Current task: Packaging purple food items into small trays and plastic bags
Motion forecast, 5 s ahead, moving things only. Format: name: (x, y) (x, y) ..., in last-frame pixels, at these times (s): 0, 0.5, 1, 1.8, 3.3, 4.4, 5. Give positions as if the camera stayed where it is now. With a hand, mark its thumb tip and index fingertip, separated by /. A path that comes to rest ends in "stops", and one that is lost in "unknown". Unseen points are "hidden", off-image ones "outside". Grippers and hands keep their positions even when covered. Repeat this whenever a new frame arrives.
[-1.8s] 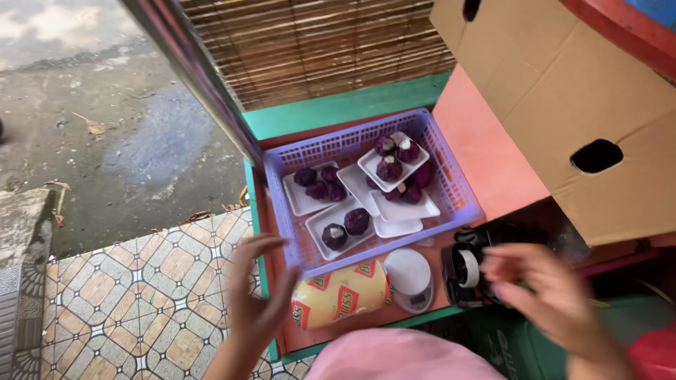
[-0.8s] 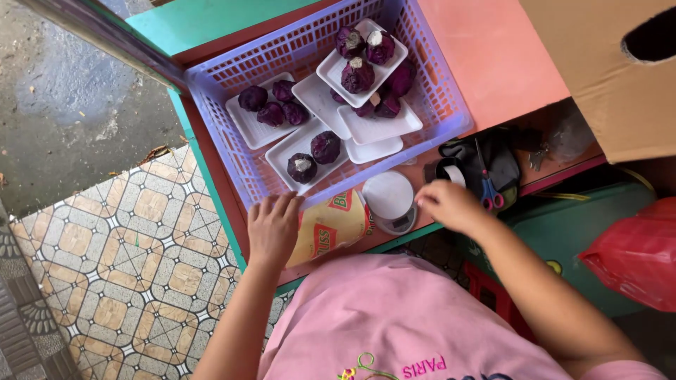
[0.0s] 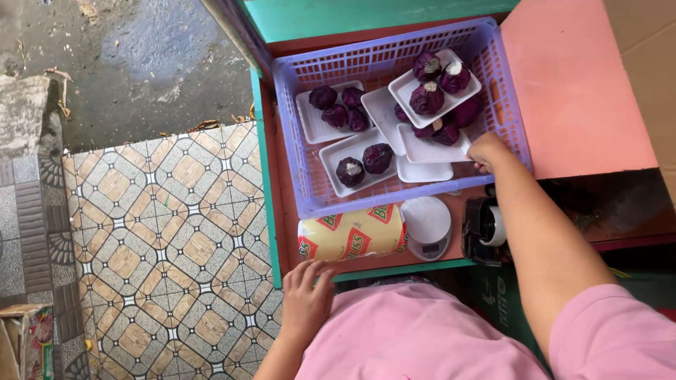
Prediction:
white foam tray: (435, 146) (463, 151) (465, 240) (437, 219) (426, 217) (426, 219) (422, 224)
yellow cling film roll: (351, 233) (346, 235) (333, 239) (333, 244) stops
left hand: (330, 283)/(335, 271) (405, 250)/(410, 236) (384, 257)/(392, 253) (422, 278)/(413, 250) (409, 261)/(412, 250) (402, 262)/(402, 218) (412, 257)/(406, 225)
right hand: (468, 158)/(467, 157) (514, 149)/(508, 151) (509, 250)/(509, 239) (459, 250)/(477, 241) (446, 254)/(447, 239) (445, 277)/(432, 261) (451, 291)/(439, 263)

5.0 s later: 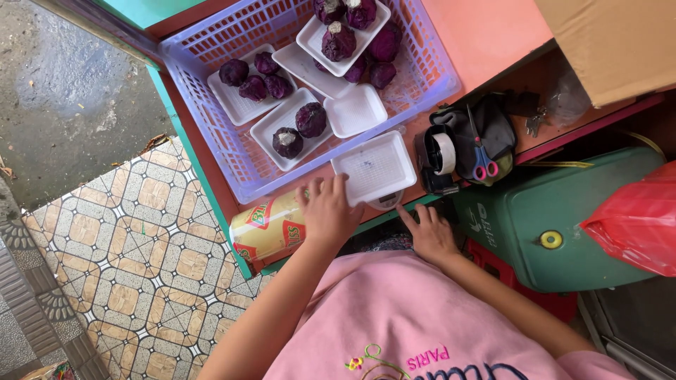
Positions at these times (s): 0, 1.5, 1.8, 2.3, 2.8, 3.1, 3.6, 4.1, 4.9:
small purple cabbage: (254, 88) (243, 91) (239, 92) (380, 171) (381, 160) (384, 154) stops
small purple cabbage: (233, 72) (233, 72) (233, 72) (233, 72) (233, 72) (233, 72) (252, 74) (375, 188) (361, 163)
left hand: (361, 208)/(344, 179) (265, 331)/(261, 326) (261, 312)/(258, 306) (272, 254)/(273, 246) (273, 209)/(273, 199) (255, 109)/(242, 83) (241, 62)/(241, 66) (374, 210)/(366, 168) (365, 187)/(351, 146)
right hand: (417, 230)/(398, 207) (246, 101)/(251, 75) (246, 108)/(243, 76) (383, 186)/(389, 156) (384, 179)/(382, 146) (388, 182)/(386, 143) (386, 167)/(389, 139) (383, 166)/(385, 136) (386, 166)/(380, 134)

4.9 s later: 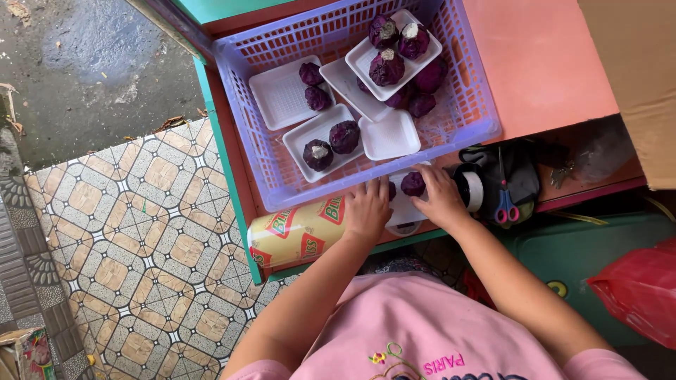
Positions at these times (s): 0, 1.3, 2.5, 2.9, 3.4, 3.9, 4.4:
small purple cabbage: (311, 74) (307, 71) (387, 210) stops
small purple cabbage: (317, 98) (317, 98) (317, 98) (317, 98) (307, 98) (399, 244) (422, 223)
left hand: (388, 213)/(383, 173) (254, 304)/(248, 286) (339, 243)/(343, 239) (328, 112)/(302, 93) (317, 106)/(292, 95) (398, 268)/(398, 229) (369, 253)/(368, 226)
right hand: (412, 197)/(412, 166) (301, 78)/(310, 73) (381, 219)/(390, 200) (419, 238)/(435, 218) (459, 293)/(472, 277) (389, 269)/(409, 224) (417, 238)/(430, 211)

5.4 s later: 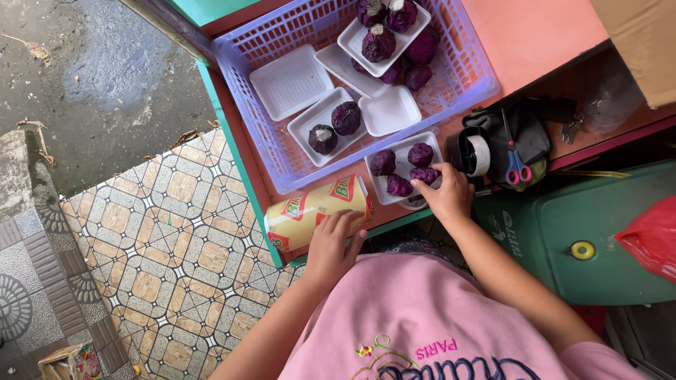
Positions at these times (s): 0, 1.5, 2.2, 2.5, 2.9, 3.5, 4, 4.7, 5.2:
small purple cabbage: (420, 155) (420, 155) (416, 156) (415, 154) (405, 152) (405, 152) (405, 152) (412, 152) (413, 153)
left hand: (365, 232)/(363, 215) (366, 236)/(366, 223) (387, 186)/(374, 158) (377, 171)/(373, 159) (384, 173)/(376, 153) (383, 172)/(376, 151) (386, 172)/(377, 152) (385, 176)/(378, 151) (386, 177)/(378, 155)
right hand: (414, 184)/(434, 168) (481, 168)/(478, 163) (412, 164)/(426, 141) (410, 165)/(421, 139) (420, 157)/(424, 135) (417, 176)/(434, 160) (410, 175)/(432, 166) (407, 162)/(412, 138) (408, 164)/(411, 138)

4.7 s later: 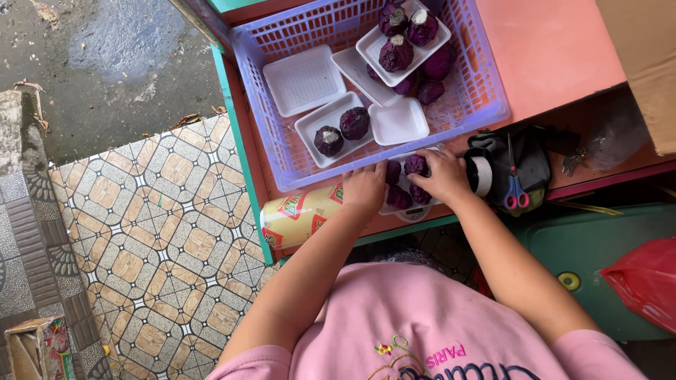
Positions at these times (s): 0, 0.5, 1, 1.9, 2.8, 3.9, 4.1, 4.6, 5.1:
left hand: (386, 187)/(382, 161) (388, 188)/(383, 165) (393, 186)/(381, 166) (388, 191)/(381, 160) (370, 185)/(368, 184) (369, 194)/(367, 172) (367, 203)/(358, 177) (366, 205)/(351, 180) (364, 206)/(350, 182)
right hand: (411, 176)/(418, 152) (411, 177)/(417, 152) (408, 178)/(412, 152) (441, 177)/(446, 160) (440, 217)/(452, 194) (446, 223)/(453, 206) (445, 224)/(449, 208) (439, 222)/(439, 209) (439, 223)/(434, 213)

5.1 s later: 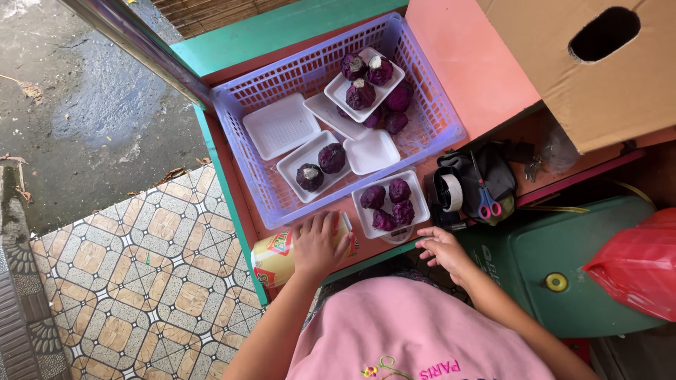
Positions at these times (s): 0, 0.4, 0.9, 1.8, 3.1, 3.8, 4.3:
left hand: (350, 235)/(335, 214) (349, 235)/(334, 214) (349, 231)/(335, 213) (348, 231)/(334, 212) (344, 240)/(345, 221) (380, 106)/(347, 98) (371, 104)/(343, 103)
right hand: (424, 243)/(418, 234) (420, 244)/(416, 236) (422, 241)/(416, 234) (424, 242)/(419, 235) (432, 246)/(425, 237) (486, 299)/(483, 289) (444, 257)/(442, 244)

